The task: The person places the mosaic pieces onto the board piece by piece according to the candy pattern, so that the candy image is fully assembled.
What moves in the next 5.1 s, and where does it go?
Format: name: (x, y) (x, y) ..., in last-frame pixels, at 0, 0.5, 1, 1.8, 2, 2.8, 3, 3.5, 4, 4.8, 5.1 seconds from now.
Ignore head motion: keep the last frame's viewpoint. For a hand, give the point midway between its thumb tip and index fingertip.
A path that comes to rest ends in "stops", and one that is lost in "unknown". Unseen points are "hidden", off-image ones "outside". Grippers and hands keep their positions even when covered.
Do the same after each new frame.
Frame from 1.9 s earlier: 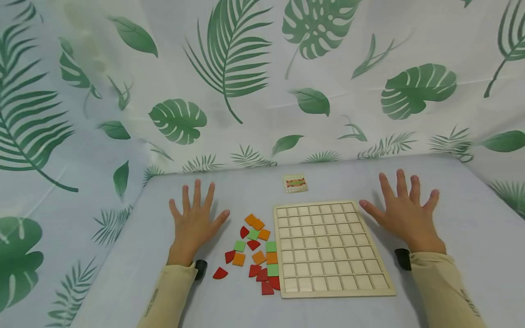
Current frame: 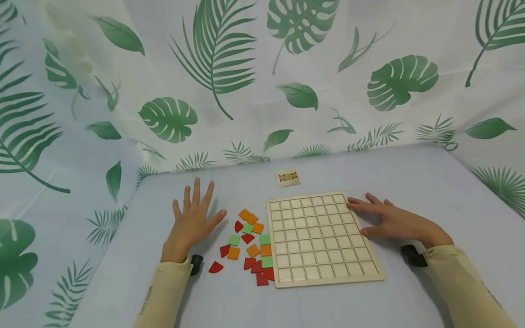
red quarter-circle tile: (238, 227) (238, 227) (238, 227) (238, 227) (238, 227) (231, 224) (232, 225) (241, 210) (274, 187) (318, 189) (339, 195)

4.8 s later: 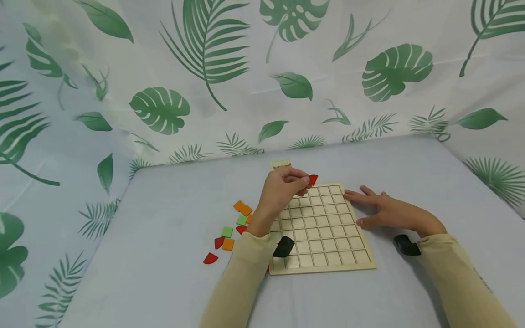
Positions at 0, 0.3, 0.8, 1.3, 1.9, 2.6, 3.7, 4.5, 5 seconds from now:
red quarter-circle tile: (313, 180) (333, 187) (339, 202) (344, 209) stops
left hand: (317, 179) (336, 186) (344, 200) (347, 207) (352, 208) (348, 206) (317, 174) (247, 192) (248, 205)

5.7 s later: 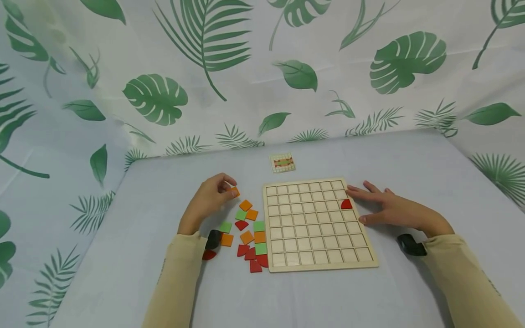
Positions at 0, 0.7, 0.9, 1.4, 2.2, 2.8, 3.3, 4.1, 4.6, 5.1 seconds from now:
orange square tile: (235, 191) (254, 181) (260, 169) (294, 159) (325, 181) (344, 208) (351, 216) stops
left hand: (245, 190) (260, 177) (267, 166) (299, 158) (330, 179) (348, 204) (355, 211) (354, 212) (353, 210) (353, 194)

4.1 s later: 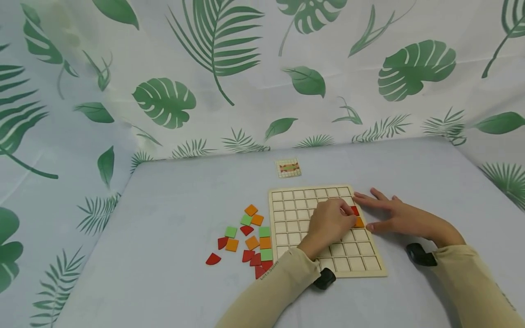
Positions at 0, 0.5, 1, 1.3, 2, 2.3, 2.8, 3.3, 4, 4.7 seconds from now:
light green square tile: (246, 220) (246, 220) (246, 220) (246, 220) (246, 220) (246, 220) (246, 219) (241, 213) (238, 210) (247, 184)
left hand: (361, 218) (359, 217) (360, 201) (340, 179) (274, 175) (256, 189) (255, 214) (250, 213) (248, 204) (254, 184)

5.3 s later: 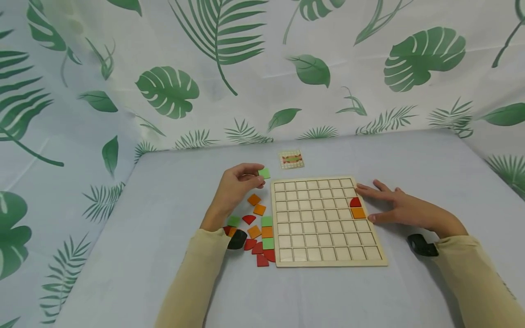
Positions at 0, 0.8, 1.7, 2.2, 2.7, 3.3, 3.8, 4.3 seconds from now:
light green square tile: (264, 173) (300, 179) (256, 182) (238, 202) hidden hidden hidden hidden
red quarter-circle tile: (249, 219) (249, 219) (249, 219) (249, 219) (249, 219) (252, 217) (263, 203) (295, 193)
left hand: (273, 173) (307, 180) (264, 180) (245, 198) (256, 215) (259, 220) (271, 203) (302, 189)

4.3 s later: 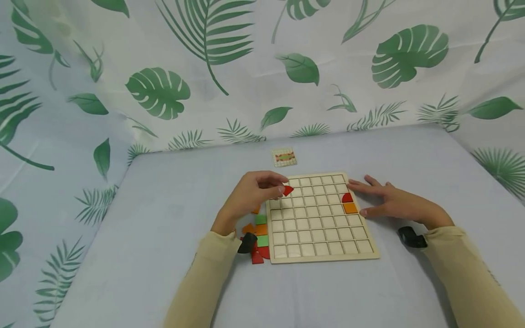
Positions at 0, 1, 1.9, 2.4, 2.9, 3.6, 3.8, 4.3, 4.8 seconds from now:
red quarter-circle tile: (287, 190) (342, 202) (355, 220) stops
left hand: (294, 187) (344, 201) (359, 214) (359, 215) (355, 209) (288, 163) (254, 154) (222, 149) (218, 156)

